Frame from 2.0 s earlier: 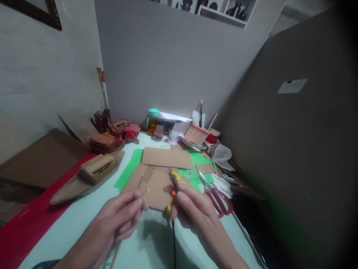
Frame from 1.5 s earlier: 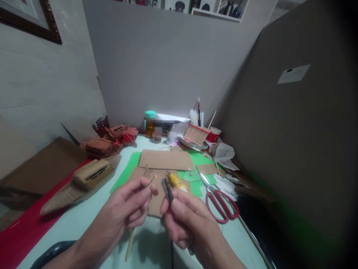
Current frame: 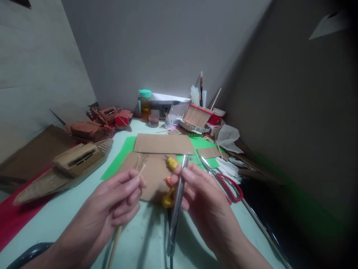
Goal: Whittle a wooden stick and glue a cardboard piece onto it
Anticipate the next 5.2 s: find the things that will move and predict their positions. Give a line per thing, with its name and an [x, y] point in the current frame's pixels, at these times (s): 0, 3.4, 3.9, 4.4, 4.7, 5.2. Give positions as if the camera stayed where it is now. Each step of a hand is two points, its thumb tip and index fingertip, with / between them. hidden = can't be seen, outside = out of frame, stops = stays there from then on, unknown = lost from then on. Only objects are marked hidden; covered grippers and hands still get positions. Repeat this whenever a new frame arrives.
metal utility knife: [178, 200] hidden hidden [147, 202] [146, 203] [148, 200]
thin wooden stick: [124, 217] [117, 206] [117, 206] [129, 204] [135, 207] [137, 204]
left hand: [146, 179]/[143, 187] [135, 162]/[145, 169] [133, 183]/[132, 198] [137, 185]/[141, 209] [142, 197]/[139, 214] [143, 197]/[142, 213]

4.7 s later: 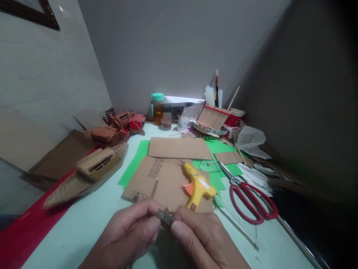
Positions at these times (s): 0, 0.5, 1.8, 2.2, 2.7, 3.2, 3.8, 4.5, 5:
metal utility knife: [167, 218] [169, 215] [205, 182] [170, 222] [170, 213] [164, 226] [167, 199] [168, 205] [168, 209]
thin wooden stick: [156, 223] [158, 220] [157, 224] [156, 223] [159, 219] [146, 233] [159, 200] [152, 210] [153, 203]
left hand: [164, 213]/[160, 230] [165, 213]/[163, 229] [160, 217]/[153, 241] [168, 220]/[168, 241] [164, 212]/[159, 233] [155, 230]/[145, 250] [167, 203]/[161, 216] [159, 207]/[156, 230] [155, 203]/[153, 230]
right hand: [171, 218]/[179, 248] [172, 214]/[185, 246] [199, 184]/[209, 213] [172, 218]/[179, 256] [174, 210]/[183, 243] [170, 220]/[184, 254] [169, 197]/[182, 221] unknown

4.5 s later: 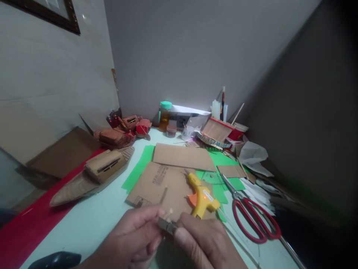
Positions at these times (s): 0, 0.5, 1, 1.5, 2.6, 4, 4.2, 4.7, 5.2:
metal utility knife: [177, 214] [178, 219] [171, 227] [179, 209] [172, 231] [207, 188] [176, 220] [174, 225] [174, 231]
thin wooden stick: [164, 218] [163, 211] [164, 222] [161, 217] [166, 226] hidden [162, 214] [167, 221] [167, 219]
left hand: [174, 216]/[165, 239] [167, 211]/[161, 239] [173, 217]/[164, 245] [166, 212]/[163, 241] [170, 223]/[164, 248] [164, 217]/[157, 252] [166, 207]/[164, 232] [175, 221]/[171, 251] [175, 215]/[167, 246]

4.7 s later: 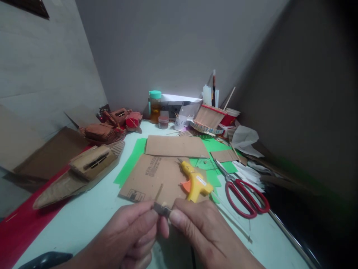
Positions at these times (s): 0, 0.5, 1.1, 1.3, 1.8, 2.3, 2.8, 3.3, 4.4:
metal utility knife: [164, 211] [164, 218] [174, 199] [167, 212] [167, 209] [169, 206] [163, 217] [166, 208] [163, 219]
thin wooden stick: [156, 208] [156, 207] [152, 201] [156, 204] [157, 205] [152, 207] [156, 214] [154, 206] [157, 215]
left hand: [163, 208]/[162, 236] [162, 202]/[158, 232] [151, 201]/[153, 234] [157, 197]/[162, 228] [162, 203]/[157, 233] [152, 202]/[160, 227] [162, 211]/[160, 239] [160, 209]/[152, 238] [164, 216]/[160, 242]
right hand: [172, 202]/[176, 233] [167, 210]/[178, 243] [184, 191]/[191, 222] [172, 206]/[179, 240] [171, 206]/[182, 240] [175, 203]/[182, 233] [166, 214]/[171, 250] [173, 201]/[186, 231] [165, 215]/[169, 252]

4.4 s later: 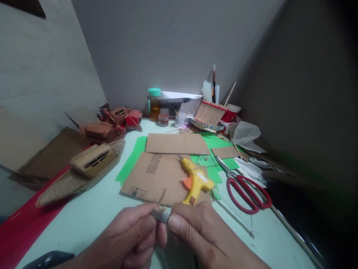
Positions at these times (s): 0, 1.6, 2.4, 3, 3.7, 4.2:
metal utility knife: [164, 215] [175, 199] [164, 231] [164, 221] [199, 173] [175, 195]
thin wooden stick: [157, 211] [154, 218] [150, 215] [155, 211] [159, 221] [153, 222]
left hand: [165, 212]/[161, 238] [150, 224]/[145, 253] [160, 225]/[163, 254] [157, 212]/[156, 232] [153, 219]/[147, 261] [161, 208]/[155, 244]
right hand: [166, 211]/[171, 248] [184, 191]/[191, 223] [170, 216]/[186, 254] [168, 215]/[179, 254] [190, 182]/[200, 211] [174, 201]/[178, 217]

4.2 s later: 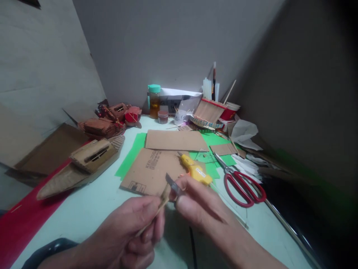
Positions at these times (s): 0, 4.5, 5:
metal utility knife: [175, 188] [172, 203] [191, 176]
right hand: [175, 193]/[178, 208] [175, 202]/[187, 228] [189, 178]/[197, 202]

